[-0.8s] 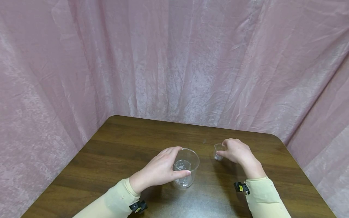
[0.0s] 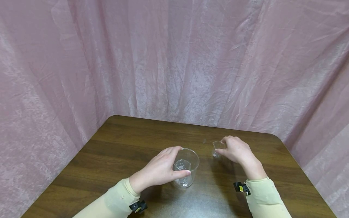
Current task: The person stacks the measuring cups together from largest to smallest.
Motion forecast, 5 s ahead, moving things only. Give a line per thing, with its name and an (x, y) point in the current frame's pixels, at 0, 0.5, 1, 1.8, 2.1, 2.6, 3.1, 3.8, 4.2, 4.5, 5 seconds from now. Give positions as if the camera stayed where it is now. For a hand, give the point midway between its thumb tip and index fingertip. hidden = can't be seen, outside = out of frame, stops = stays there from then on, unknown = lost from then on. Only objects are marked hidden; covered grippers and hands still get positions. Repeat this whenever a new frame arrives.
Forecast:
medium clear glass beaker: (218, 149) (217, 147) (216, 146) (215, 144) (214, 144) (212, 143) (211, 143) (210, 141) (207, 141) (206, 141) (200, 144)
right hand: (216, 147) (215, 146) (214, 145) (213, 142) (212, 141) (211, 141) (210, 141) (208, 140) (206, 139) (205, 140) (200, 142)

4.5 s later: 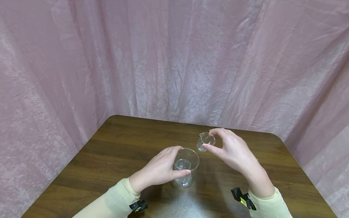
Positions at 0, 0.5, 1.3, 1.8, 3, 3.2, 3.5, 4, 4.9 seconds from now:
medium clear glass beaker: (206, 141) (200, 143) (194, 147) (190, 151) (185, 158) (185, 159) (185, 160) (185, 160) (184, 162)
right hand: (205, 139) (200, 141) (193, 145) (189, 148) (184, 155) (184, 155) (184, 156) (184, 157) (183, 159)

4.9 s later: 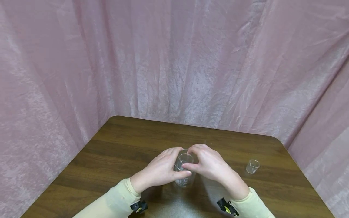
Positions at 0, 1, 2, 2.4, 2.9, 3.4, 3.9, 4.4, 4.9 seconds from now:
medium clear glass beaker: (185, 163) (183, 166) (183, 168) stops
right hand: (184, 160) (184, 163) (184, 166) stops

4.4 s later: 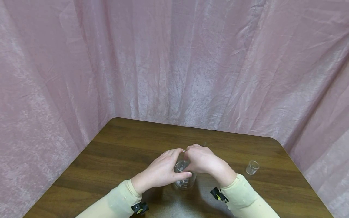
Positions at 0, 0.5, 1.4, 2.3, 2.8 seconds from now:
right hand: (186, 169) (186, 169) (184, 165) (190, 154) unknown

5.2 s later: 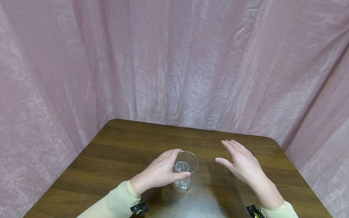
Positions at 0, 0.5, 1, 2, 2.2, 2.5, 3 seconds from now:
right hand: (217, 150) (225, 149) (229, 149) (240, 151) (241, 151) (243, 152) unknown

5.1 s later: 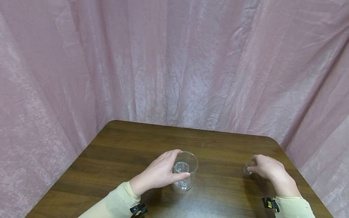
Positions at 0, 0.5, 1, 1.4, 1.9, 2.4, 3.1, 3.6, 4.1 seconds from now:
smallest clear glass beaker: (249, 168) (249, 168) (248, 168) (248, 169) (246, 167) (244, 166) (240, 161) (238, 160) (234, 159)
right hand: (248, 164) (247, 165) (247, 165) (246, 166) (244, 166) (243, 165) (239, 159) (236, 159) (232, 157)

